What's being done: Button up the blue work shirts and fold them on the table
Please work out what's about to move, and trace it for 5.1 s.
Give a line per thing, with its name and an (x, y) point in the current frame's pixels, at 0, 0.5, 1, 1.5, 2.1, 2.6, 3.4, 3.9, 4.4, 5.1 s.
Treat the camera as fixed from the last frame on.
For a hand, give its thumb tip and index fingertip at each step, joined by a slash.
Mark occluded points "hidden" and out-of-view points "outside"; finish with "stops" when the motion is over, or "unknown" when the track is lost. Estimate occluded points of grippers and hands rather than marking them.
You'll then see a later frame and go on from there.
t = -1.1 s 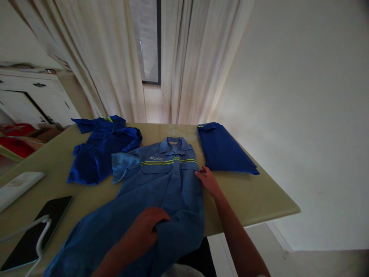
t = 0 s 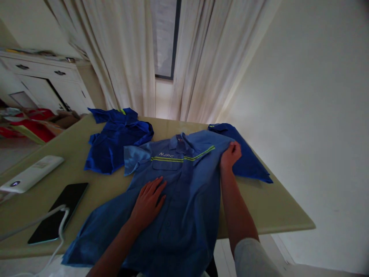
gray-blue work shirt with yellow chest stripes: (173, 191) (178, 192) (176, 189) (181, 184) (182, 181) (184, 180) stops
left hand: (164, 196)/(168, 183) (154, 149)/(152, 144) (144, 136)/(141, 134) (153, 151)/(154, 144) (171, 155)/(168, 146) (184, 159)/(185, 158) (184, 158)/(186, 157) (184, 158)/(188, 156) (189, 162)/(189, 164) (189, 171)/(191, 173)
right hand: (231, 144)/(228, 142) (233, 150)/(236, 149) unknown

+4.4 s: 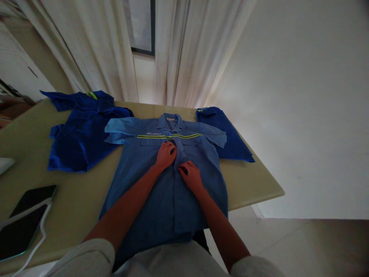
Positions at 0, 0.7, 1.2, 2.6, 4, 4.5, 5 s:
gray-blue work shirt with yellow chest stripes: (175, 168) (174, 169) (173, 171) (174, 173) (174, 176) (174, 178) (174, 180)
left hand: (177, 150)/(177, 152) (178, 159)/(179, 161) (181, 169)/(176, 174) (180, 183)/(181, 186) (177, 200)/(181, 185) (169, 222)/(173, 201) (173, 229)/(176, 212)
right hand: (179, 168)/(178, 167) (181, 164)/(180, 164) (177, 193)/(177, 191) (187, 183)/(185, 181) (209, 179)/(201, 173) (191, 188)/(184, 186) (180, 230)/(178, 207)

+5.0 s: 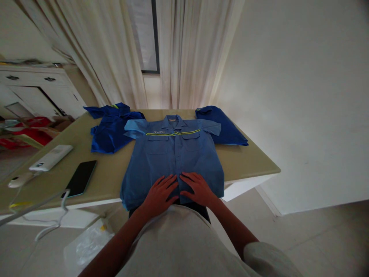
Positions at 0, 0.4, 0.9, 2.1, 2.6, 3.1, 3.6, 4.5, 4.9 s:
left hand: (176, 192)/(178, 181) (163, 176)/(160, 164) (129, 200)/(115, 200) (167, 164)/(165, 172) (172, 136)/(174, 136) (172, 134)/(173, 136) (174, 133)/(176, 135) (175, 137)/(177, 136) (173, 137)/(171, 132)
right hand: (180, 191)/(179, 176) (181, 191)/(179, 178) (213, 180)/(222, 173) (191, 149)/(192, 150) (177, 136)/(176, 137) (175, 137)/(174, 138) (176, 136)/(175, 139) (186, 130)/(186, 133) (185, 130)/(184, 133)

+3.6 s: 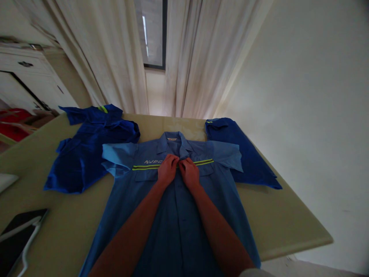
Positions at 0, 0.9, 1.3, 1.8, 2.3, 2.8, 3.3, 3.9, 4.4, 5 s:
left hand: (177, 159)/(179, 161) (178, 163)/(181, 161) (174, 163)/(173, 154) (135, 149)/(130, 142) (110, 166)/(109, 162) (104, 139)/(99, 148) unknown
right hand: (180, 163)/(178, 165) (194, 156)/(193, 159) (193, 156)/(191, 158) (191, 156)/(189, 158) (191, 157)/(189, 158) (191, 156)/(188, 158) (190, 157)/(188, 158) (189, 157)/(187, 159) (185, 158)/(185, 156) (179, 163)/(179, 162)

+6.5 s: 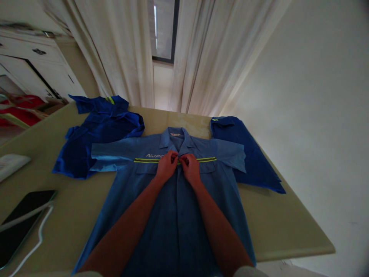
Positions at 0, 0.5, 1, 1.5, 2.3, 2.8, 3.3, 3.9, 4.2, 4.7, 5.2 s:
left hand: (176, 158)/(178, 155) (178, 161)/(181, 157) (178, 156)/(179, 157) (175, 148)/(178, 146) (174, 176)/(176, 174) (175, 174)/(178, 175) (174, 173)/(178, 175) (176, 172)/(178, 168) (175, 173)/(179, 169) (175, 175)/(179, 174) (175, 175)/(178, 174)
right hand: (181, 160)/(180, 160) (183, 159)/(182, 159) (187, 155)/(185, 155) (173, 187)/(179, 175) (181, 175)/(181, 174) (181, 175)/(179, 173) (181, 173)/(179, 176) (178, 176)/(178, 176) stops

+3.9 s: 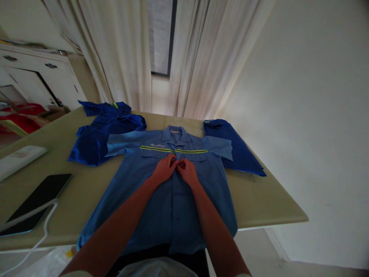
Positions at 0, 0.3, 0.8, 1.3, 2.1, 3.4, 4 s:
left hand: (174, 162)/(176, 159) (174, 162)/(177, 159) (174, 164)/(177, 164) (174, 165)/(176, 164) (175, 165)/(176, 163) (173, 183)/(175, 180) (173, 186)/(175, 185)
right hand: (176, 166)/(177, 165) (176, 164)/(177, 165) (176, 167)/(177, 167) (177, 166)/(176, 166) (179, 162)/(177, 163) (181, 182)/(179, 178) (179, 187)/(178, 186)

